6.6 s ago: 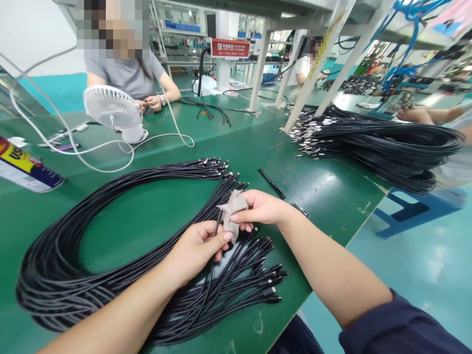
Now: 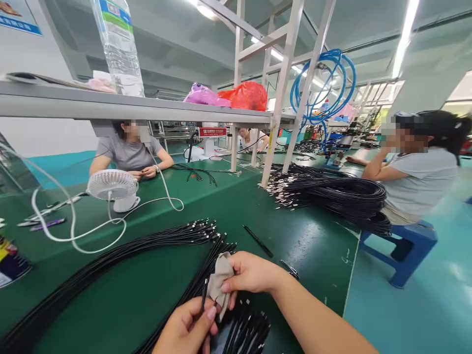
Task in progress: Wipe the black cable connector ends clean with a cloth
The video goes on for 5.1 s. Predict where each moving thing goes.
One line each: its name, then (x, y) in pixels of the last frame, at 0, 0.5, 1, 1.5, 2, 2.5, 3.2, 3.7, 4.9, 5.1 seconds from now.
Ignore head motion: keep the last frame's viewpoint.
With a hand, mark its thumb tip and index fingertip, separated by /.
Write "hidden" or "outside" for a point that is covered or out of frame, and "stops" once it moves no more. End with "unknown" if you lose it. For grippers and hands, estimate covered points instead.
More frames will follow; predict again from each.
grey wiping cloth: (220, 280) (218, 277) (220, 273) (223, 276) (226, 281) (224, 279) (230, 278) (230, 277) (219, 304) (218, 306)
few black cables: (203, 310) (201, 306) (204, 306) (203, 313) (202, 316) (203, 315) (205, 318) (207, 352) outside outside
right hand: (221, 295)/(218, 296) (215, 279)/(213, 284) (215, 278)/(216, 289) (218, 283)/(227, 291) (225, 294)/(220, 292) (226, 288)/(226, 293) (233, 288)/(230, 292) (232, 276)/(231, 286) (220, 318)/(223, 319) (217, 320)/(223, 319)

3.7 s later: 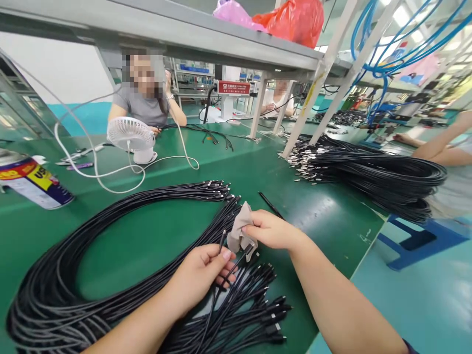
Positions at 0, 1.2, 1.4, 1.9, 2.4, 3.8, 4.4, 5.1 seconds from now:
grey wiping cloth: (241, 230) (229, 249) (228, 250) (228, 249) (232, 241) (232, 244) (231, 238) (246, 212)
few black cables: (218, 280) (220, 286) (220, 287) (220, 289) (216, 298) (212, 315) (214, 329) (237, 281)
right hand: (243, 229)/(241, 237) (230, 259)/(232, 260) (227, 260)/(232, 260) (228, 260)/(233, 260) (232, 255)/(231, 250) (230, 261)/(231, 259) (229, 245)/(228, 253) (241, 216)/(239, 226)

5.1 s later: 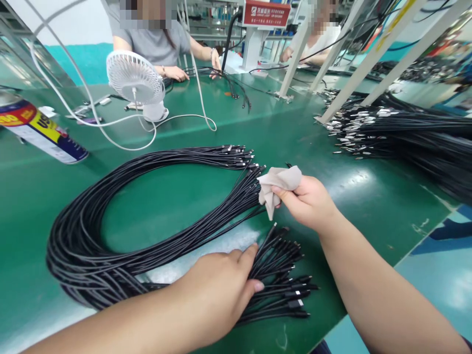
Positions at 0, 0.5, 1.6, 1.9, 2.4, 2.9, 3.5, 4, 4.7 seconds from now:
bunch of black cables: hidden hidden hidden hidden (158, 241) (130, 222) (127, 226) (158, 251) (143, 224)
left hand: (260, 279)/(257, 252) (237, 252)/(223, 235) (189, 257)/(189, 241) (155, 268)/(158, 247) (146, 247)/(145, 252) (120, 235)/(122, 240) (119, 245)/(113, 248) (162, 256)/(168, 247) (143, 230)/(143, 242)
right hand: (270, 189)/(266, 200) (276, 175)/(269, 178) unknown

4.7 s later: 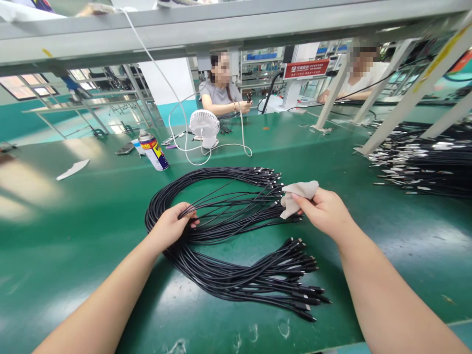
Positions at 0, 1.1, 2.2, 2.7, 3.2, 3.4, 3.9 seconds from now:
grey wiping cloth: (296, 196) (287, 201) (263, 222) (255, 223) (263, 238) (280, 219) (278, 210)
bunch of black cables: (198, 207) (188, 205) (217, 199) (228, 206) (231, 230) (239, 233) (253, 216)
left hand: (197, 210)/(195, 219) (197, 213)/(196, 217) (213, 218)/(215, 201) (231, 207)/(225, 214) (233, 236)/(226, 240) (236, 248)/(231, 243) (278, 222)/(269, 221)
right hand: (292, 196)/(291, 199) (283, 205)/(287, 213) (262, 231)/(261, 234) (255, 236)/(256, 237) (262, 233)/(243, 208) (276, 209)/(260, 196) (282, 209)/(265, 195)

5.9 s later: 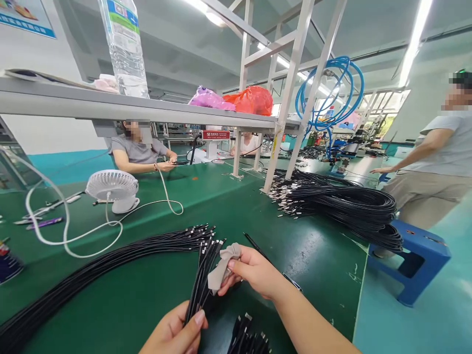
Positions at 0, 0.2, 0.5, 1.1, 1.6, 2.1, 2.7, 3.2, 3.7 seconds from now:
grey wiping cloth: (223, 266) (224, 271) (225, 272) (228, 269) (231, 267) (229, 267) (235, 257) (238, 252) (217, 281)
bunch of black cables: hidden (198, 302) (197, 304) (196, 309) (195, 304) (197, 305) (190, 309) (192, 307) (191, 304)
right hand: (222, 263)/(222, 268) (217, 278)/(222, 276) (224, 269)/(224, 278) (228, 263)/(229, 273) (225, 277)/(228, 270) (226, 270)/(228, 268) (232, 257)/(234, 263) (245, 252)/(237, 256) (218, 282)/(217, 289)

